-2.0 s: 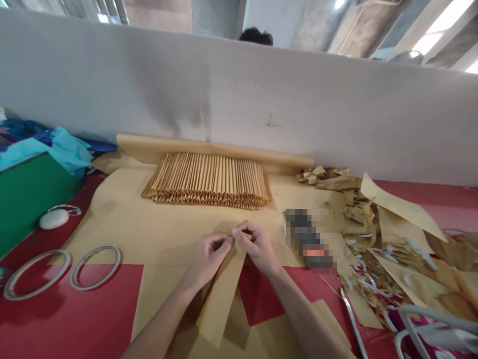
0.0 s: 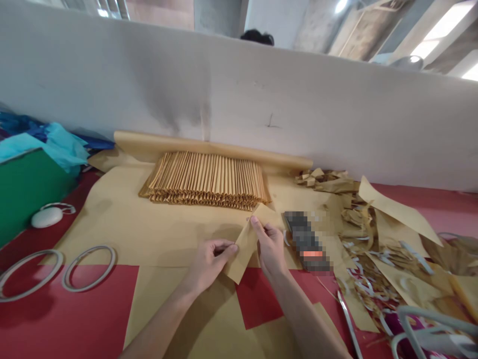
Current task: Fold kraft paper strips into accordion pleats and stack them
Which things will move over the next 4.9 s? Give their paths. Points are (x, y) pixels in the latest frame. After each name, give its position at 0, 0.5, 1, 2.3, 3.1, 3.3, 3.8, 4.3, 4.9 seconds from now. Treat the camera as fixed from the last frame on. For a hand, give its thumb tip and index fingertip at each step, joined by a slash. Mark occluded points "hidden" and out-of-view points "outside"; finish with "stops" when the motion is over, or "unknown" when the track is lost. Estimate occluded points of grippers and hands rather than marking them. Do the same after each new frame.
folded kraft paper strip: (246, 245) (249, 241) (250, 241) (241, 231) (244, 228) (244, 228) (243, 229) (242, 230) (241, 239)
left hand: (240, 246)/(242, 249) (242, 248)/(240, 249) (241, 252)/(243, 252) (231, 236)/(230, 235) (229, 235)/(229, 231) (232, 237)/(233, 233) (235, 240)/(238, 235) (234, 239)/(239, 236) (233, 240)/(235, 249)
right hand: (253, 219)/(248, 222) (260, 217)/(254, 218) (261, 216)/(255, 217) (232, 233)/(227, 230) (234, 235)/(226, 233) (233, 236)/(227, 234) (233, 236)/(227, 238) (236, 232)/(230, 229) (236, 234)/(229, 235)

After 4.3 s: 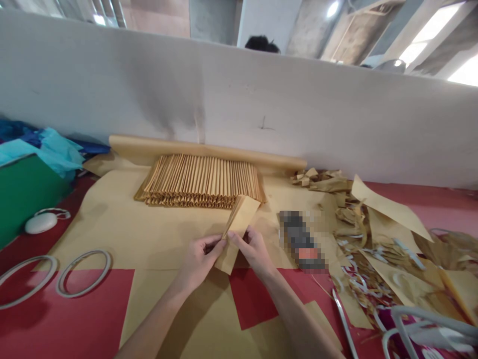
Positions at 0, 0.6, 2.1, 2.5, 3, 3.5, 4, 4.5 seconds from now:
folded kraft paper strip: (237, 231) (236, 240) (226, 270) (238, 248) (243, 237) (242, 237) (234, 230) (226, 238)
left hand: (229, 240)/(234, 237) (227, 241)/(231, 250) (229, 243)/(233, 245) (230, 248)/(231, 252) (229, 245)/(230, 253) (227, 241)/(227, 253) (212, 236)/(220, 237) (217, 242)/(225, 239)
right hand: (230, 233)/(225, 230) (230, 235)/(224, 236) (234, 233)/(228, 231) (246, 222)/(247, 224) (245, 221)/(240, 222) (245, 221)/(240, 221) (246, 226)/(249, 207) (235, 240)/(227, 238)

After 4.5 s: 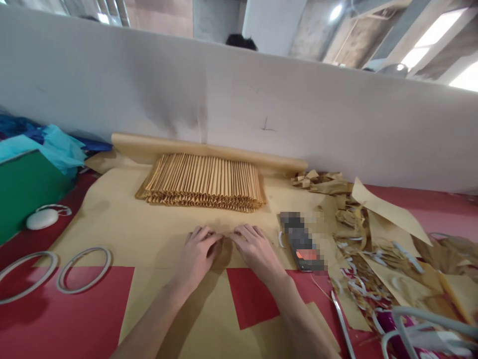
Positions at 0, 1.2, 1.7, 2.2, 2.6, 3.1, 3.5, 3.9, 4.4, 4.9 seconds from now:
folded kraft paper strip: (226, 237) (225, 227) (225, 276) (226, 279) (225, 284) (226, 281) (222, 283) (218, 282) (225, 268) (232, 254)
left hand: (217, 242)/(225, 238) (223, 236)/(222, 246) (226, 240)/(227, 246) (229, 237)/(231, 252) (230, 236)/(231, 249) (233, 243)/(235, 247) (230, 242)/(230, 254) (231, 240)/(233, 250) (232, 245)/(234, 255) (233, 247)/(239, 247)
right hand: (236, 240)/(228, 237) (231, 238)/(229, 243) (230, 231)/(230, 231) (230, 232)/(227, 231) (227, 233)/(228, 239) (234, 228)/(231, 235) (233, 229)/(231, 234) (231, 232)/(230, 238) (240, 225)/(239, 230) (242, 225)/(241, 230)

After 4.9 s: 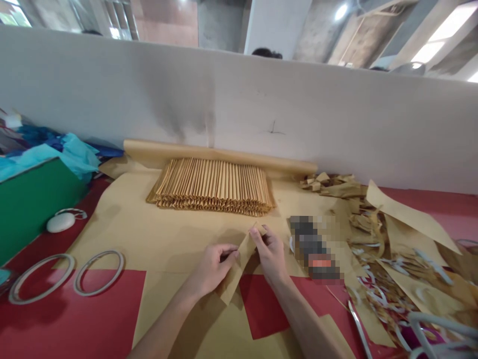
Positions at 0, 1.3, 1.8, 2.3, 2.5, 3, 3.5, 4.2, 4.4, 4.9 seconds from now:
folded kraft paper strip: (242, 259) (253, 241) (253, 236) (254, 243) (249, 242) (247, 243) (247, 234) (233, 238) (234, 240) (232, 243)
left hand: (243, 253)/(249, 253) (241, 249)/(243, 256) (237, 244)/(238, 257) (239, 249)/(233, 265) (237, 244)/(238, 255) (236, 244)/(236, 253) (224, 237)/(228, 238) (221, 244)/(229, 241) (220, 246)/(230, 244) (224, 250)/(227, 247)
right hand: (252, 230)/(250, 234) (261, 225)/(258, 228) (237, 242)/(232, 242) (265, 221)/(261, 223) (256, 226)/(251, 228) (247, 230)/(243, 231) (263, 222)/(268, 212) (244, 242)/(235, 238) (246, 242)/(238, 242) (239, 249)/(234, 246)

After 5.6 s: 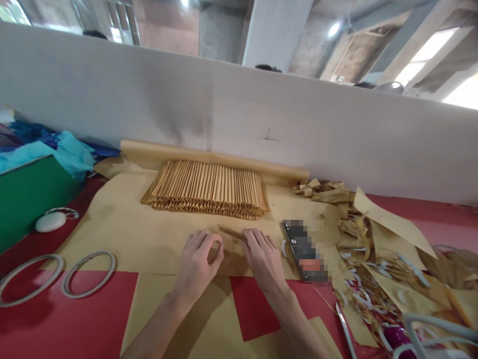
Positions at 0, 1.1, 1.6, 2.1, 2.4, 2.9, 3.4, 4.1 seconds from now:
folded kraft paper strip: (240, 236) (219, 266) (221, 270) (219, 277) (216, 279) (213, 286) (213, 288) (220, 275)
left hand: (220, 246)/(223, 246) (223, 239)/(230, 237) (233, 247)/(234, 265) (234, 246)/(237, 264) (233, 246)/(235, 268) (236, 248)/(238, 259) (235, 248)/(239, 261) (235, 249)/(235, 263)
right hand: (244, 239)/(240, 238) (237, 235)/(237, 240) (238, 235)/(238, 232) (239, 235)/(238, 245) (238, 237)/(236, 244) (236, 237)/(235, 250) (235, 239)/(234, 249) (241, 234)/(244, 249)

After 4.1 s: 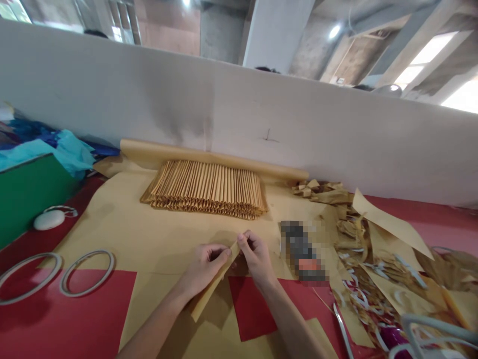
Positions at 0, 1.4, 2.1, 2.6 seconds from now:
folded kraft paper strip: (219, 274) (227, 265) (233, 256) (232, 256)

